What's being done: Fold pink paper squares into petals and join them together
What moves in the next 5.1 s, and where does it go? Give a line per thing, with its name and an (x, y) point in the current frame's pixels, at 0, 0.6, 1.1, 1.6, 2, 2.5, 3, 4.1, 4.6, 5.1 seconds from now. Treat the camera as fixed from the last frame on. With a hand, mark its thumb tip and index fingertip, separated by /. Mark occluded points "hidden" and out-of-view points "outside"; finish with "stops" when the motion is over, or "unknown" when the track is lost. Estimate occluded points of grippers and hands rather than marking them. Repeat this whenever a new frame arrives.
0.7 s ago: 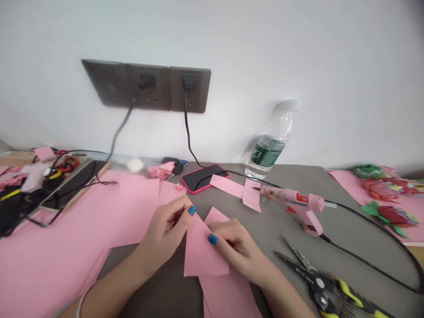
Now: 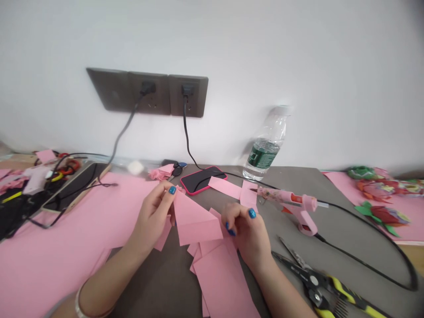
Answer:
pink paper folded into a triangle: (193, 222) (202, 214) (203, 230) (202, 228) (203, 246) (209, 230) (207, 230) (201, 217) (210, 225) (211, 225)
pink paper square: (221, 279) (221, 279) (221, 279) (221, 279) (221, 279) (221, 279) (221, 279) (221, 279) (221, 279) (227, 303)
left hand: (176, 188)/(173, 204) (200, 211)/(201, 216) (192, 213)/(202, 217) (200, 218)/(198, 225) (207, 225)/(194, 237) (196, 219)/(189, 228) (202, 221)/(197, 234) (191, 207)/(199, 205) (222, 274)/(205, 245) (211, 262)/(206, 252)
right hand: (242, 208)/(227, 230) (213, 214)/(212, 216) (225, 210)/(215, 218) (217, 211)/(214, 218) (212, 218)/(214, 232) (227, 201)/(228, 215) (222, 205)/(217, 215) (221, 202)/(217, 202) (230, 196)/(223, 201) (228, 196)/(221, 200)

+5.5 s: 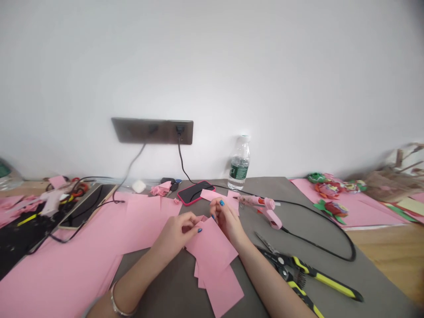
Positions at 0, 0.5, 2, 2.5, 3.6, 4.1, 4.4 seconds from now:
pink paper square: (213, 248) (199, 226) (199, 226) (203, 220) (206, 208) stops
left hand: (199, 227)/(199, 230) (185, 210)/(187, 211) (191, 211)/(194, 214) (184, 210)/(193, 209) (197, 214)/(199, 220) (190, 216)/(192, 208) (191, 216)/(195, 211)
right hand: (219, 199)/(211, 206) (207, 213)/(203, 214) (206, 214)/(197, 215) (211, 207)/(207, 211) (205, 207)/(205, 213) (207, 206)/(206, 210) (209, 205)/(209, 218)

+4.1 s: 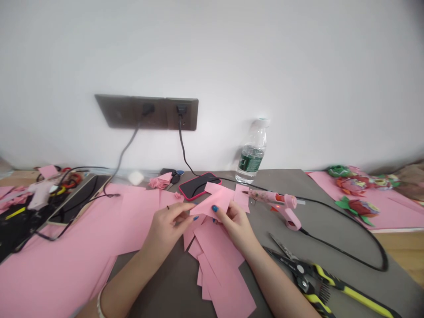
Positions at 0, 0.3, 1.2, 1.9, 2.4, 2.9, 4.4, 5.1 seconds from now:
pink paper square: (213, 204) (213, 206) (212, 223) (201, 227) (196, 239) (205, 232) (214, 237) (210, 233)
left hand: (192, 214)/(196, 205) (195, 215)/(199, 210) (184, 216)/(199, 218) (193, 208)/(198, 211) (196, 212)/(199, 220) (203, 222)/(209, 228) (210, 229)/(194, 244) (202, 228)/(190, 243)
right hand: (213, 205)/(212, 207) (217, 203)/(215, 217) (223, 200)/(209, 204) (204, 217)/(204, 215) (198, 227)/(208, 232) (207, 214)/(214, 224) (217, 208)/(218, 220) (215, 209)/(212, 216)

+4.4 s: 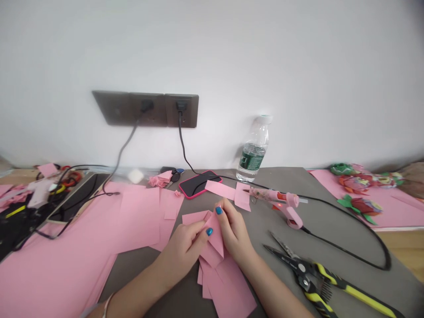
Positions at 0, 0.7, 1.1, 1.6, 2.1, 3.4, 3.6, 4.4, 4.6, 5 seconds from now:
pink paper square: (215, 236) (210, 232) (208, 232) (206, 235) (208, 235) (210, 253) (210, 255) (211, 253) (211, 254) (208, 252)
left hand: (210, 228)/(194, 243) (202, 226)/(190, 242) (200, 225)/(190, 240) (204, 225)/(203, 237) (205, 229)/(194, 244) (207, 234)/(195, 251) (205, 235)/(195, 251) (208, 231)/(210, 251) (208, 232)/(207, 253) (203, 232)/(198, 252)
right hand: (217, 206)/(218, 219) (215, 207)/(212, 215) (218, 210)/(215, 212) (215, 212)/(217, 218) (215, 212)/(214, 219) (211, 222)/(211, 227) (211, 223)/(209, 226) (209, 221)/(210, 225) stops

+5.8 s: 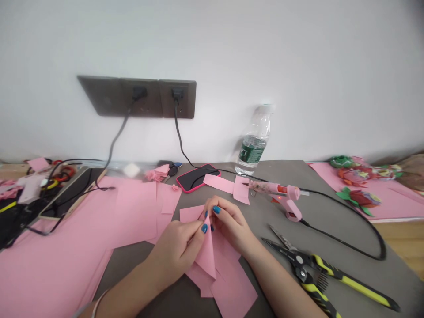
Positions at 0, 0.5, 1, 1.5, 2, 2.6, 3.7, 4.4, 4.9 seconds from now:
pink paper square: (207, 250) (206, 248) (210, 242) (212, 232) (212, 231) (205, 244) (206, 238) (210, 230) (210, 230)
left hand: (205, 226)/(191, 246) (204, 224)/(191, 244) (210, 230)/(192, 243) (209, 227)/(187, 237) (206, 222)/(189, 239) (209, 225)/(195, 244) (207, 221)/(209, 233) (208, 223)/(213, 226) (204, 217)/(199, 241)
right hand: (212, 206)/(209, 219) (206, 213)/(208, 223) (213, 208)/(219, 219) (221, 201)/(225, 213) (223, 201)/(225, 213) (213, 211)/(219, 224) (216, 207)/(220, 219) (223, 202)/(225, 213) (223, 202)/(225, 214)

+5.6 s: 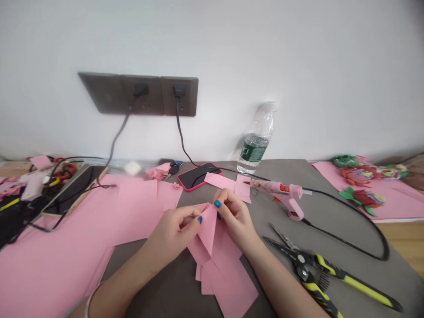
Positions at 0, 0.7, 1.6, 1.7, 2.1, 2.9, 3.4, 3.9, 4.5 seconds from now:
left hand: (200, 220)/(196, 232) (204, 220)/(186, 234) (200, 214)/(207, 212) (200, 214)/(206, 217) (202, 215)/(205, 223) (204, 215)/(203, 227) (202, 217)/(199, 229) (200, 215)/(194, 227) (200, 215)/(191, 228)
right hand: (216, 199)/(221, 212) (213, 203)/(219, 216) (217, 204)/(216, 212) (216, 203)/(216, 213) (217, 200)/(215, 215) (211, 209)/(217, 237) (212, 207)/(220, 235) (207, 212)/(221, 233) (206, 213)/(221, 237)

